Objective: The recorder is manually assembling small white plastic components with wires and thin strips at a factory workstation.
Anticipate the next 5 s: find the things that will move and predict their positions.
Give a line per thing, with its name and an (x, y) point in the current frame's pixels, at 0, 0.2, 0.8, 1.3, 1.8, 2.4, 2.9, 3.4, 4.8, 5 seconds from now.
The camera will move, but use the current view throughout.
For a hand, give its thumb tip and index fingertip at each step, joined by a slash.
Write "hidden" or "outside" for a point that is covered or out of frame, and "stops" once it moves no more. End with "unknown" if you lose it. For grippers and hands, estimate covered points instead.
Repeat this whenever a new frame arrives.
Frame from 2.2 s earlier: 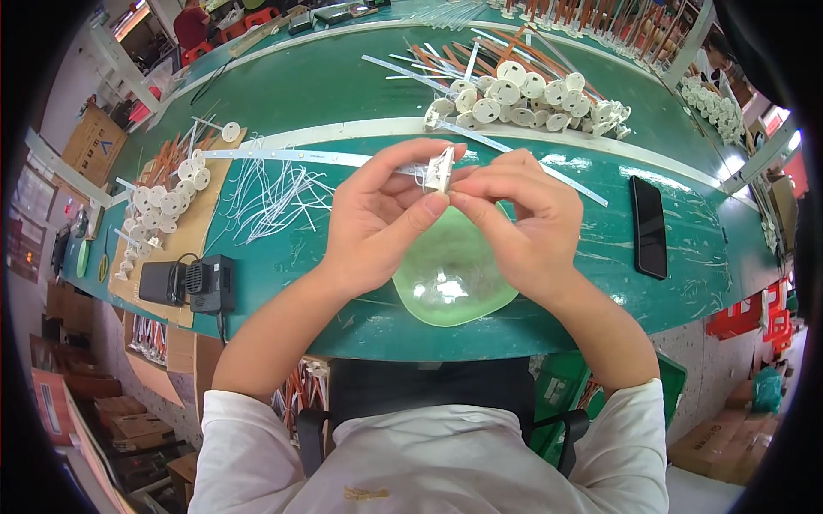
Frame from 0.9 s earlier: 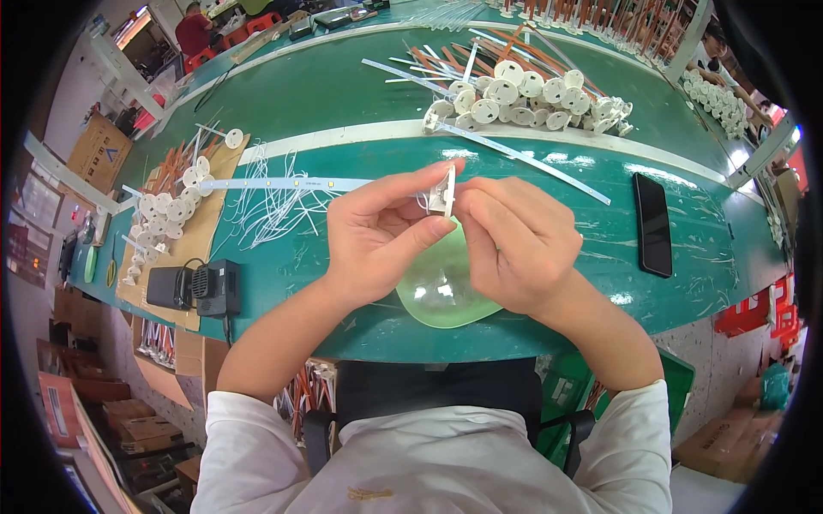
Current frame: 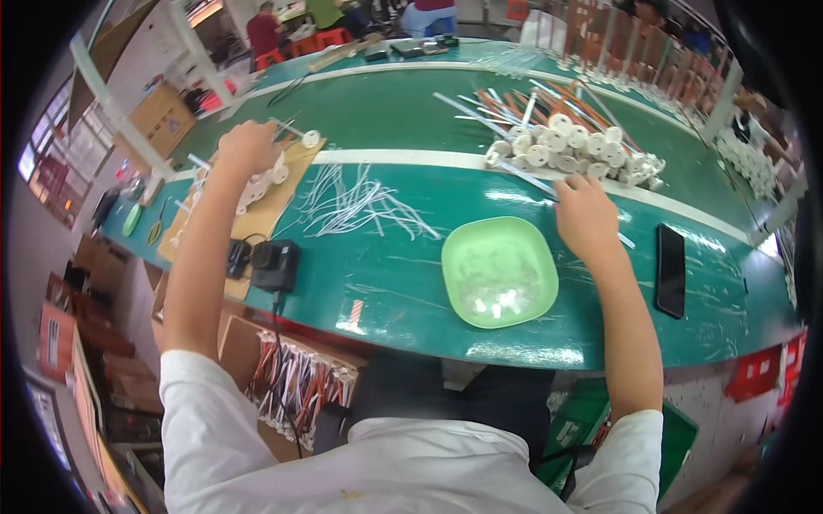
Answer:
LED strip with round white base: (550, 190) (554, 199) (554, 179) (506, 166) (491, 166) (456, 165) (478, 172) (472, 164) (470, 168) (456, 164)
left hand: (289, 147)/(281, 132) (422, 164)/(423, 134) (460, 209)/(484, 201) (498, 221)/(511, 198) (502, 229)/(511, 207) (490, 200)/(493, 179) (497, 209)/(503, 192) (490, 198)/(496, 180) (498, 217)/(494, 177) (486, 205)/(488, 154)
right hand: (571, 212)/(570, 195) (567, 204)/(568, 195) (574, 184)/(569, 172) (515, 223)/(524, 204) (519, 222)/(519, 209) (506, 246)/(503, 232) (491, 271)/(492, 263) (503, 242)/(499, 236) (523, 213)/(519, 207) (541, 207)/(545, 199)

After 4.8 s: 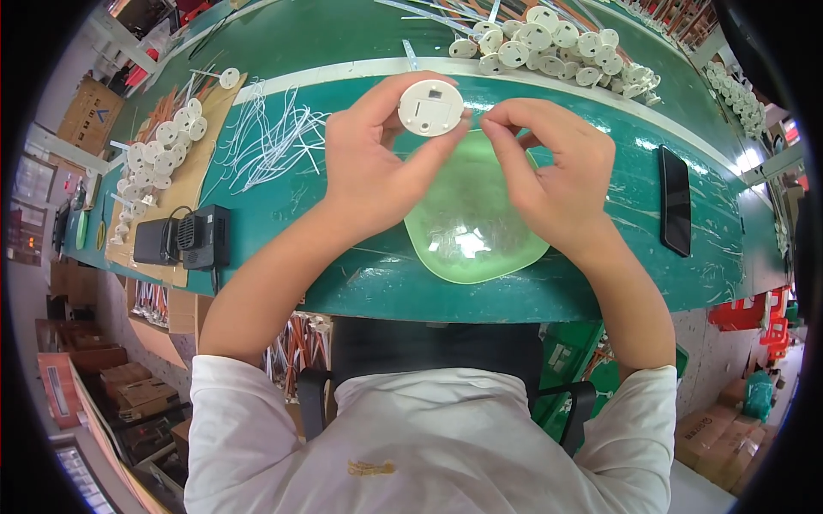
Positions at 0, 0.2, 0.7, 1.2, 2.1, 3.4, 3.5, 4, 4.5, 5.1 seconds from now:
LED strip with round white base: (414, 67) (389, 60) (351, 92) (330, 110) (330, 83) hidden hidden hidden hidden hidden
LED strip with round white base: hidden hidden hidden hidden hidden (469, 39) (485, 33) (466, 55) (411, 95) (418, 83)
left hand: (463, 130)/(451, 77) (444, 115)/(440, 42) (464, 148)/(469, 78) (452, 157)/(462, 99) (447, 139)/(456, 96) (476, 47)/(468, 34) (489, 46)/(483, 38) (463, 99)/(462, 83) (453, 186)/(476, 121) (450, 176)/(469, 131)
right hand: (499, 123)/(492, 115) (527, 114)/(532, 103) (511, 132)/(520, 124) (498, 145)/(503, 136) (484, 139)/(487, 123) (492, 139)/(497, 142) (483, 145)/(492, 146) (484, 117)/(490, 88) (456, 162)/(460, 148) (462, 161)/(460, 150)

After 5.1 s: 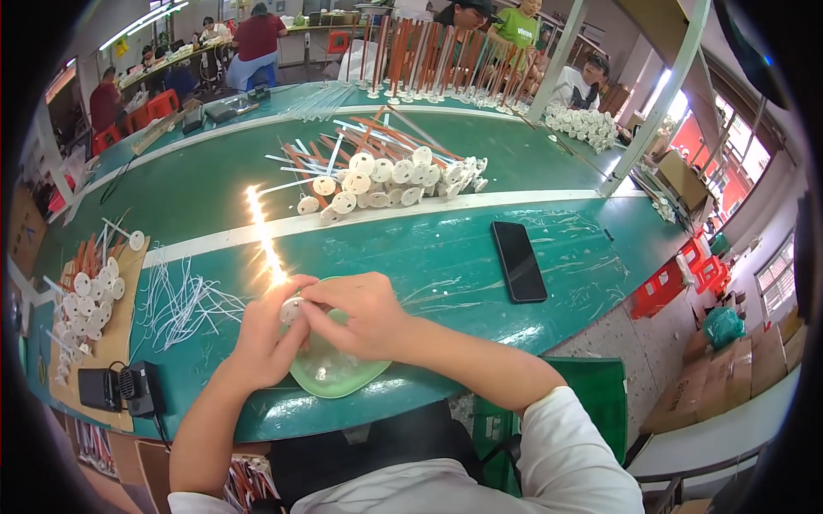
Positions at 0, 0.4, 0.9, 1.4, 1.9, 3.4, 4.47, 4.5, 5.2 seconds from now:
LED strip with round white base: (271, 257) (262, 259) (252, 252) (250, 254) (248, 258) (240, 257) (210, 286) (208, 288) (211, 297)
left hand: (310, 321)/(315, 284) (306, 317)/(313, 287) (305, 301)/(305, 290) (304, 303)/(302, 289) (302, 308)/(292, 282) (296, 301)/(278, 274) (281, 292)/(277, 240) (282, 294)/(278, 242) (303, 304)/(298, 255)
right hand: (312, 310)/(309, 302) (309, 308)/(306, 299) (334, 363)/(322, 350) (328, 347)/(315, 341) (314, 319)/(318, 304) (311, 297)/(308, 291) (320, 290)/(315, 284) stops

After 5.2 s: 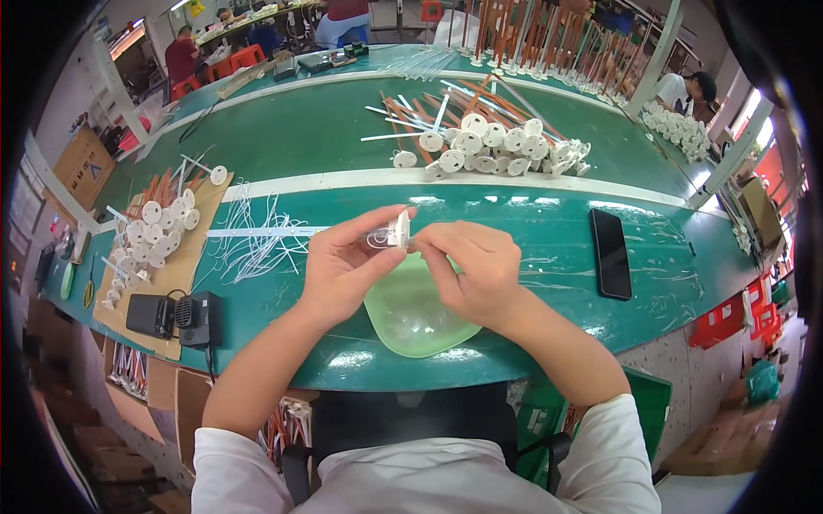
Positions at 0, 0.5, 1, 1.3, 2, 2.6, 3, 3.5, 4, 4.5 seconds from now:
LED strip with round white base: (304, 231) (301, 223) (300, 230) (301, 227) (296, 198) hidden hidden hidden hidden hidden
LED strip with round white base: hidden hidden hidden hidden hidden hidden hidden (431, 142) (402, 154) (386, 178)
left hand: (403, 253)/(405, 202) (376, 252)/(381, 210) (369, 255)/(369, 210) (366, 255)/(363, 211) (385, 236)/(390, 198) (144, 182)/(144, 173) (294, 152)/(285, 136) (432, 153)/(433, 140) (410, 237)/(418, 201) (400, 258)/(402, 221)
right hand: (429, 241)/(426, 239) (414, 262)/(408, 242) (409, 267)/(407, 242) (403, 273)/(402, 243) (413, 247)/(411, 228) (431, 248)/(428, 247) (441, 262)/(444, 268) (444, 239)/(441, 240) (428, 234)/(430, 212) (420, 254)/(420, 239)

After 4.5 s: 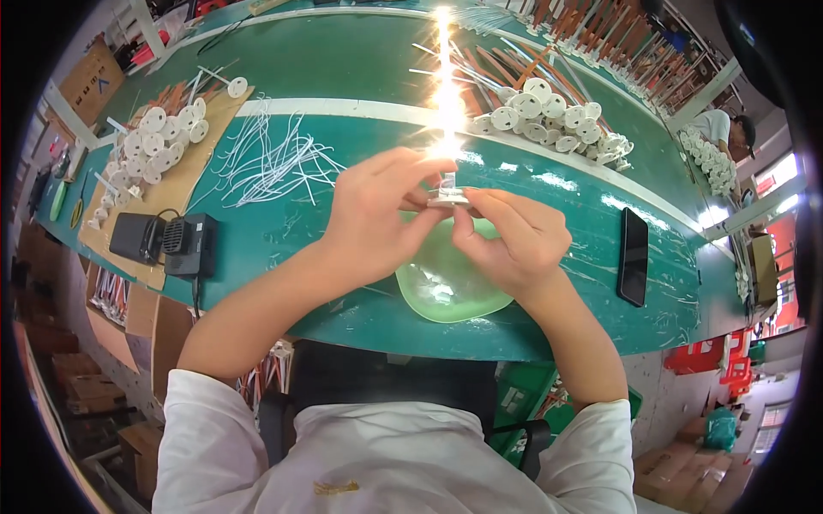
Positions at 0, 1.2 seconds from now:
LED strip with round white base: (446, 116) (388, 109)
left hand: (439, 207)/(456, 167) (435, 157)/(444, 133)
right hand: (465, 207)/(473, 191) (451, 222)/(451, 205)

